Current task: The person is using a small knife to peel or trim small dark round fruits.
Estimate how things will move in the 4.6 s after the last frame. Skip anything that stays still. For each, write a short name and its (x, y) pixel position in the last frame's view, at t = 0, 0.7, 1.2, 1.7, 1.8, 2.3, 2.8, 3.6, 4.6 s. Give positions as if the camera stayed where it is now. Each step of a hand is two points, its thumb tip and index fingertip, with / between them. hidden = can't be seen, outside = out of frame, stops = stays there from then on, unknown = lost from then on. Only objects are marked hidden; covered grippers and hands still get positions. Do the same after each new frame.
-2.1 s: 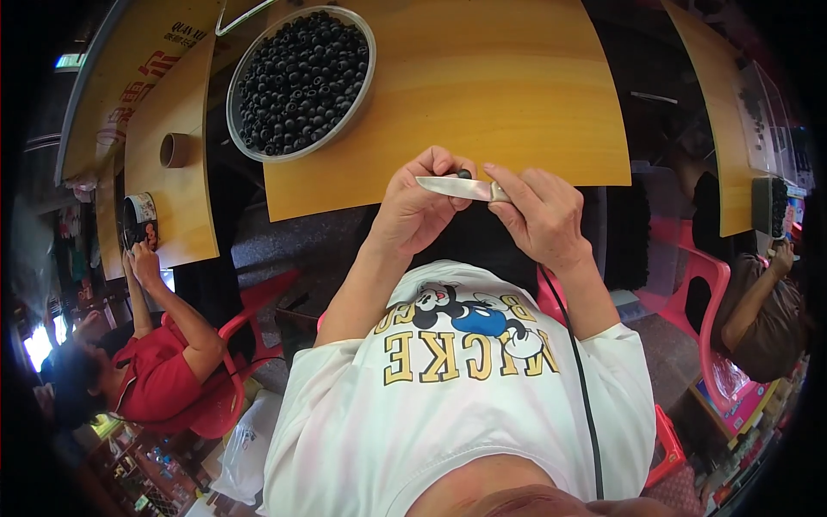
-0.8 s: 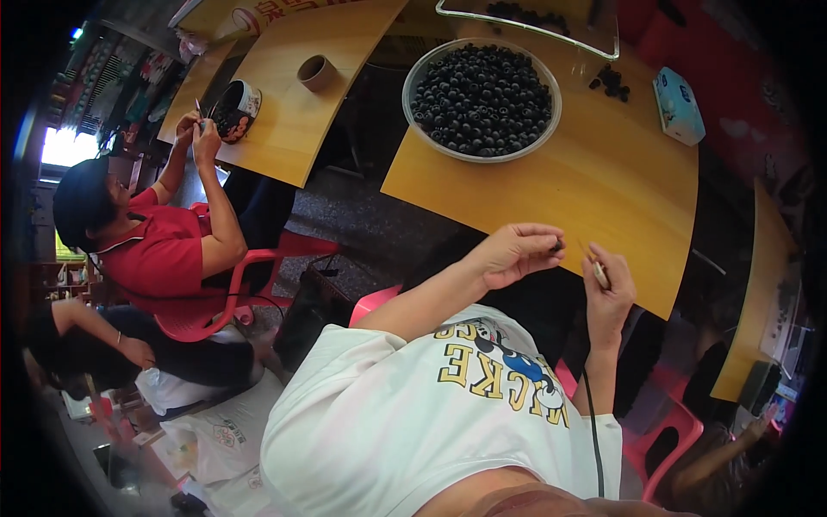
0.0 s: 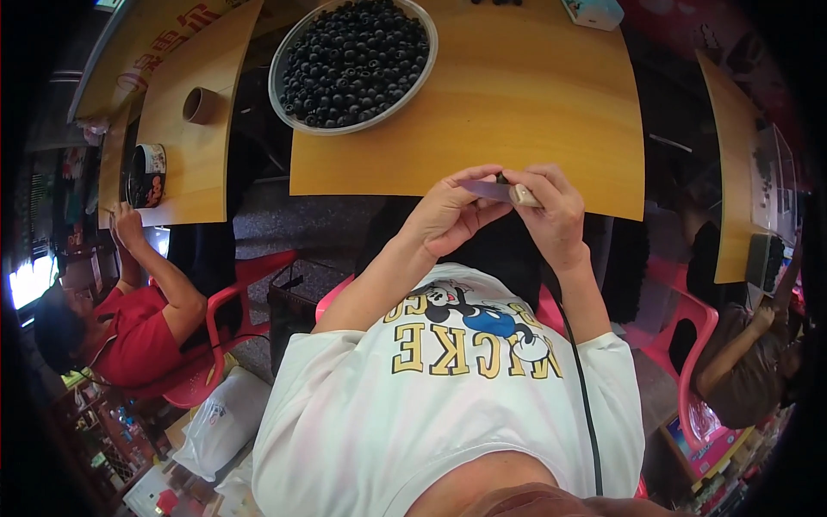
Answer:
small knife with pale handle: (505, 193) (493, 194) (531, 172) (564, 164) (568, 167) (563, 170) (566, 168) (525, 177) (511, 181)
small dark round fruit: (501, 178) (486, 180) (489, 205) (415, 153) hidden hidden hidden hidden hidden
left hand: (490, 182)/(497, 169) (466, 176)/(479, 171) (473, 198)/(473, 190) (401, 137)/(412, 132) (366, 75)/(377, 66) outside (353, 55)/(348, 42) (500, 152)/(504, 154) (488, 153)/(496, 148)
right hand: (514, 191)/(512, 172) (507, 208)/(512, 180) (547, 188)/(550, 171) (570, 177)/(569, 163) (574, 179)/(573, 164) (572, 184)/(569, 168) (573, 183)/(560, 166) (527, 182)/(532, 156) (526, 197)/(533, 167)

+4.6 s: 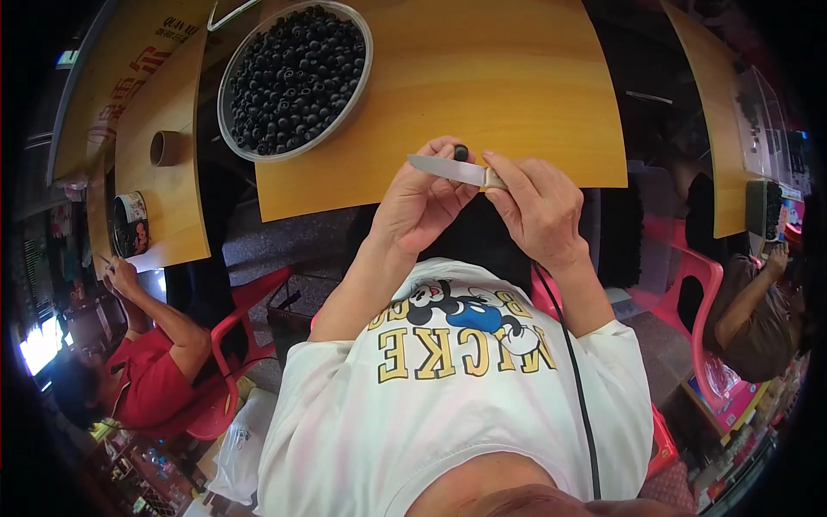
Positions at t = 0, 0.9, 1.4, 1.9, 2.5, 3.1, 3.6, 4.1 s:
small knife with pale handle: (472, 174) (481, 174) (479, 172) (504, 163) (474, 206) (476, 184) (481, 185) (481, 188)
small dark round fruit: (460, 153) (462, 155) (465, 156) (477, 160) (476, 167) (470, 166) (471, 169) (474, 173)
left hand: (442, 150)/(452, 141) (446, 152)/(453, 149) (447, 152)/(454, 150) (464, 160)/(471, 151) (463, 170)/(472, 157) (448, 167)/(462, 152) (455, 168)/(465, 158) (462, 179)/(468, 164)
right hand: (491, 188)/(493, 155) (501, 185)/(502, 155) (498, 185)/(498, 155) (502, 175)/(504, 147) (488, 179)/(490, 169) (490, 197)/(496, 162) stops

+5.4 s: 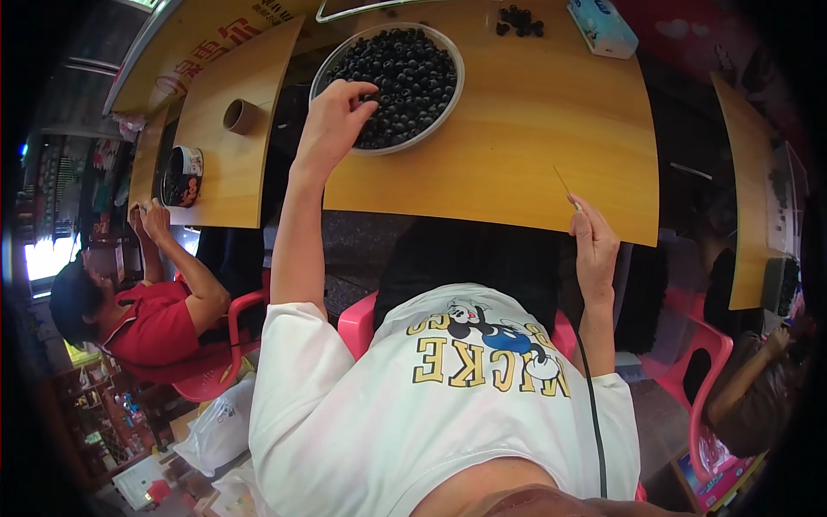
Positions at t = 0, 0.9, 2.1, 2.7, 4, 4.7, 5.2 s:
small knife with pale handle: (570, 196) (541, 205) (524, 223) (523, 216) (588, 202) (582, 201) (552, 199)
small dark round fruit: hidden (529, 213) (526, 197) (522, 202) (448, 165) hidden hidden
left hand: (376, 104)/(373, 89) (524, 201)/(529, 189) (516, 190)/(526, 189) (512, 193)/(516, 197) (435, 148)/(445, 151) (408, 98)/(406, 92) (523, 187)/(533, 209)
right hand: (581, 212)/(574, 196) (540, 214)/(535, 196) (532, 214)/(537, 197) (531, 231)/(543, 204) (593, 214)/(592, 202) (589, 215)/(589, 202) (537, 218)/(535, 197)

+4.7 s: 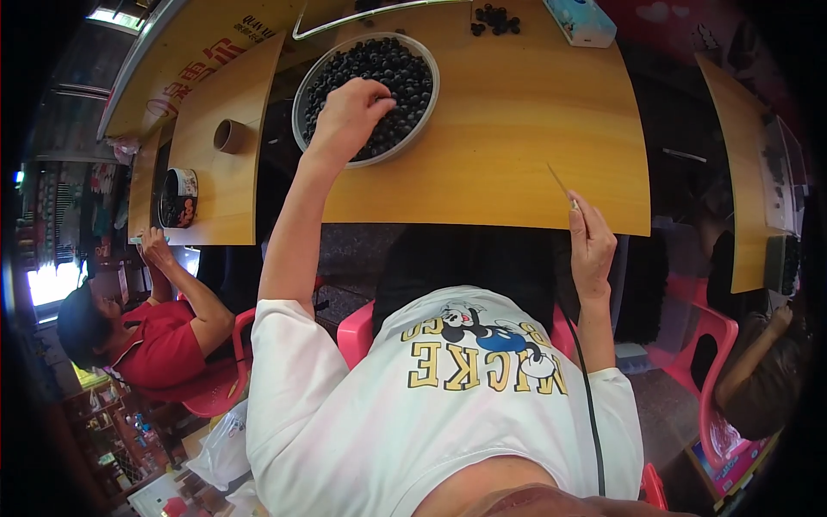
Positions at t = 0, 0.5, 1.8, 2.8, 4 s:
small knife with pale handle: (569, 195) (534, 197) (590, 205) (597, 195) (537, 203)
small dark round fruit: hidden (503, 214) hidden (514, 52) (514, 52)
left hand: (387, 108)/(385, 102) (503, 188)/(516, 208) (507, 57)/(507, 56) (389, 56)/(392, 48) (486, 181)/(499, 174)
right hand: (576, 209)/(576, 196) (520, 217)/(517, 196) (574, 212)/(572, 206) (579, 211)/(582, 190) (533, 216)/(532, 198)

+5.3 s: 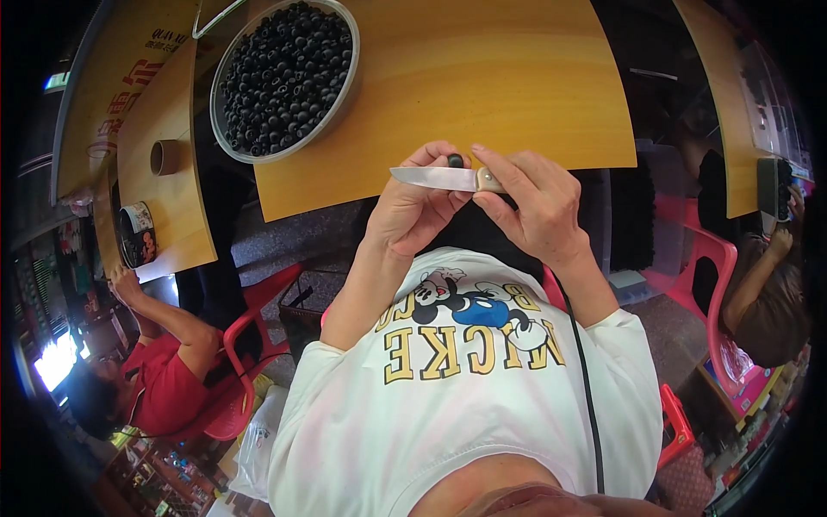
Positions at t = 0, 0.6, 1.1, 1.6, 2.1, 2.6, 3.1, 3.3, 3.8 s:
small knife with pale handle: (463, 180) (547, 122) (529, 126) (513, 155) (477, 182) (477, 212) (457, 178) (460, 179) (469, 176)
small dark round fruit: (455, 162) (452, 170) (368, 172) (409, 134) (474, 163) (464, 160) (451, 159) stops
left hand: (437, 153)/(448, 152) (438, 173)/(446, 160) (348, 166)/(368, 159) (389, 136)/(400, 118) (462, 167)/(466, 152) (447, 160)/(465, 148) (431, 154)/(442, 151) (434, 158)/(443, 155) (437, 171)/(432, 170)
right hand: (477, 194)/(483, 150) (546, 137)/(551, 115) (538, 141)/(532, 122) (499, 164)/(495, 136) (496, 175)/(480, 154) (489, 177)/(483, 166) (474, 192)/(478, 157) (476, 192)/(478, 155) (487, 186)/(487, 152)

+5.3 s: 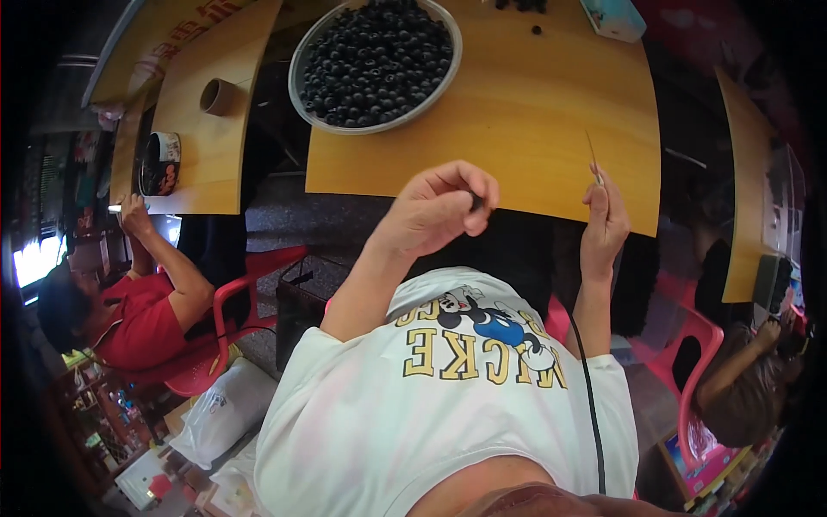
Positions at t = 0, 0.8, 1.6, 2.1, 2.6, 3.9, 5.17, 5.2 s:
small knife with pale handle: (596, 168) (583, 178) (532, 217) (527, 212) (529, 200) (531, 209) (607, 169) (601, 164)
small dark round fruit: hidden hidden (539, 186) (521, 181) (521, 184) (519, 189) (511, 188) (512, 186)
left hand: (461, 196)/(478, 191) (398, 64)/(395, 58) (523, 183)/(536, 173) (509, 171)/(522, 167) (509, 177)/(517, 173) (509, 188)/(502, 184) (501, 182)/(511, 176) (502, 181)/(516, 173)
right hand: (599, 186)/(595, 166) (588, 193)/(583, 172) (545, 199)/(551, 183) (530, 222)/(549, 190) (533, 214)/(551, 184) (537, 221)/(552, 192) (612, 185)/(613, 170) (606, 183)/(607, 169)

